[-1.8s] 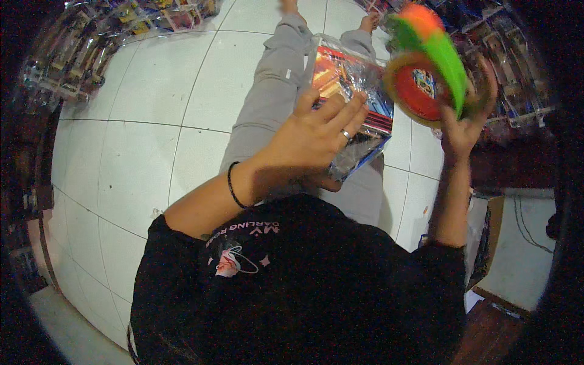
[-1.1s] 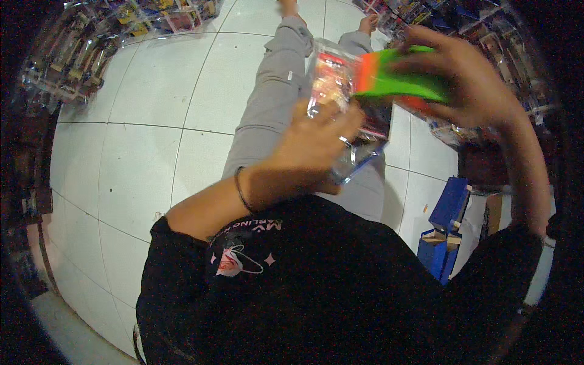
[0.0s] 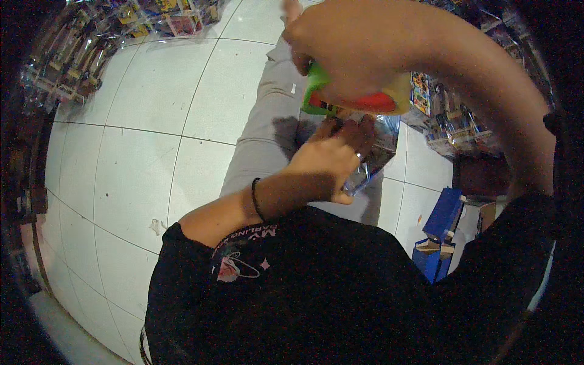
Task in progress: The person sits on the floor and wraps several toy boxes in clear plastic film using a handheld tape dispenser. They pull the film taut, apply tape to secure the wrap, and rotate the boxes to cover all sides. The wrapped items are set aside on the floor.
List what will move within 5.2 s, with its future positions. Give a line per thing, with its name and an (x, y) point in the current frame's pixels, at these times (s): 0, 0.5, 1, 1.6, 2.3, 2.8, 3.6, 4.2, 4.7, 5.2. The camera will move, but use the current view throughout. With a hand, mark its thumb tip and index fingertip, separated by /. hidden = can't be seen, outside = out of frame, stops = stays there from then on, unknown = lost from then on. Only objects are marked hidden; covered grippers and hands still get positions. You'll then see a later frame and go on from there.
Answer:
blue and red toy truck in clear plastic wrap: (365, 141) (363, 126) (355, 122) (361, 91) (371, 111) (374, 113) (373, 111) (369, 107) (370, 107) (370, 128)
green and orange tape dispenser: (354, 94) (432, 144) (439, 168) (413, 174) (413, 174) (413, 174) (413, 174) (398, 175) (450, 158) (329, 73)
left hand: (344, 197)/(363, 144) (332, 199)/(366, 144) (322, 200)/(359, 136) (398, 76)/(369, 55) (363, 106)/(333, 64) (356, 97)/(324, 41) (350, 160)/(388, 86) (349, 163)/(376, 120) (357, 156)/(379, 113) (351, 146)/(371, 115)
right hand: (356, 85)/(336, 70) (451, 179)/(443, 144) (415, 189)/(406, 174) (432, 159)/(436, 151) (421, 83)/(398, 73) (424, 63)/(434, 39) (356, 158)/(387, 107) (399, 184)/(411, 177) (452, 166)/(450, 155) (356, 95)/(334, 52)

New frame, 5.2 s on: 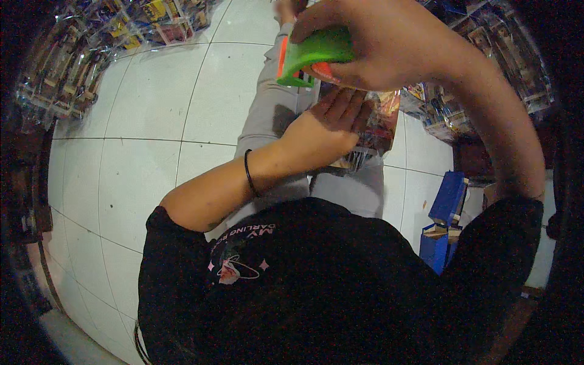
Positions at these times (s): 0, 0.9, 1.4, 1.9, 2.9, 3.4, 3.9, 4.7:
blue and red toy truck in clear plastic wrap: (365, 114) (364, 96) (351, 97) (353, 75) (362, 93) (301, 101) (313, 93) (304, 84)
green and orange tape dispenser: (318, 59) (440, 117) (421, 134) (394, 160) (404, 163) stops
left hand: (348, 133)/(364, 102) (344, 143)/(362, 108) (330, 143)/(346, 108) (371, 161)/(379, 131) (344, 80)/(324, 23) (335, 141)/(351, 119) (290, 83)/(272, 58) (287, 52)/(283, 52)
right hand: (345, 77)/(321, 41) (463, 156)/(453, 120) (438, 171)/(432, 136) (400, 165)/(405, 153) (399, 58)/(367, 58) (311, 50)/(299, 55) (309, 51)/(306, 42) (315, 43)/(314, 35)

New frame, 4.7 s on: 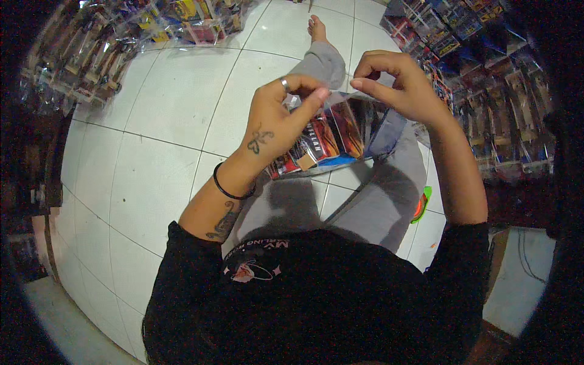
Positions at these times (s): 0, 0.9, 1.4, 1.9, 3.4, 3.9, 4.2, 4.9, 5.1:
blue and red toy truck in clear plastic wrap: (336, 132) (329, 133) (325, 133) (323, 135) (333, 137) (323, 135) (320, 139) (328, 140) (327, 136)
left hand: (323, 94)/(318, 90) (327, 84)/(326, 88) (324, 99)/(316, 90) (335, 99)/(327, 94) (329, 114)/(326, 106) (315, 112)/(306, 102) (325, 101)/(323, 107) (325, 116)/(319, 106) (322, 114)/(317, 105)
right hand: (355, 86)/(355, 76) (347, 88)/(343, 74) (349, 92)/(352, 80) (352, 100)/(351, 88) (362, 98)/(363, 83) (349, 107)/(349, 97) (349, 111)/(346, 97) (349, 112)/(344, 99) (357, 101)/(359, 90)

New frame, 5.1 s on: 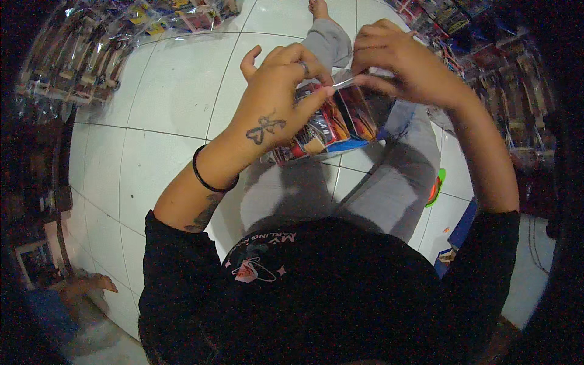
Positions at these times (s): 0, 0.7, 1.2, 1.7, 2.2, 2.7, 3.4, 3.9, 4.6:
left hand: (329, 96)/(324, 87) (315, 98)/(310, 86) (335, 95)/(329, 90) (332, 99)/(327, 92) (334, 102)/(331, 87) (334, 98)/(328, 90) (293, 119)/(289, 111) (335, 93)/(330, 88) (331, 105)/(328, 100)
right hand: (368, 81)/(369, 69) (355, 93)/(355, 80) (358, 101)/(354, 85) (372, 85)/(373, 70) (356, 95)/(356, 82) (361, 97)/(354, 86) (357, 98)/(353, 84) (358, 100)/(354, 84) (375, 93)/(372, 81)

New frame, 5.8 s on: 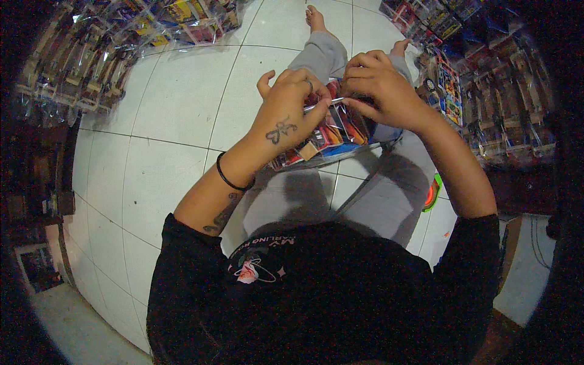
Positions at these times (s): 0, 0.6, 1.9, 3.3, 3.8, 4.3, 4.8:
blue and red toy truck in clear plastic wrap: (336, 128) (335, 130) (322, 122) (330, 139) (326, 148) (331, 145) (332, 137)
green and orange tape dispenser: (433, 193) (433, 193) (433, 193) (448, 173) (310, 98) (299, 90) (365, 205)
left hand: (327, 105)/(323, 98) (322, 115)/(319, 109) (289, 134)/(283, 129) (329, 182)/(324, 147) (330, 179)/(325, 146) (329, 180)/(326, 148) (325, 180)/(321, 156)
right hand: (349, 106)/(342, 91) (346, 109)/(339, 98) (319, 144)/(309, 125) (454, 173)/(449, 165) (321, 62)/(314, 54) (289, 71)/(297, 66) (376, 214)/(379, 180)

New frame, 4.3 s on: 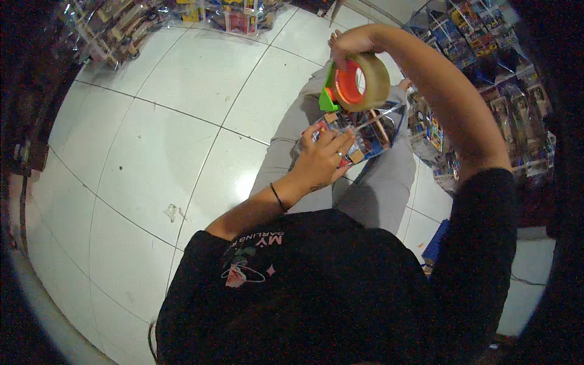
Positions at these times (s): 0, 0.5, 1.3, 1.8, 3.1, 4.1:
blue and red toy truck in clear plastic wrap: (356, 137) (359, 132) (369, 146) (368, 131) (356, 115) (448, 117)
green and orange tape dispenser: (356, 84) (388, 181) (351, 207) (419, 202) (415, 219) (415, 219)
left hand: (347, 167)/(354, 138) (343, 167)/(348, 144) (336, 172)/(351, 145) (323, 168)/(347, 156) (278, 81)/(270, 59) (321, 135)/(328, 122)
right hand: (343, 71)/(345, 71) (394, 190)/(398, 162) (352, 208)/(355, 190) (425, 208)/(427, 204) (379, 147)/(373, 133) (454, 140)/(442, 146)

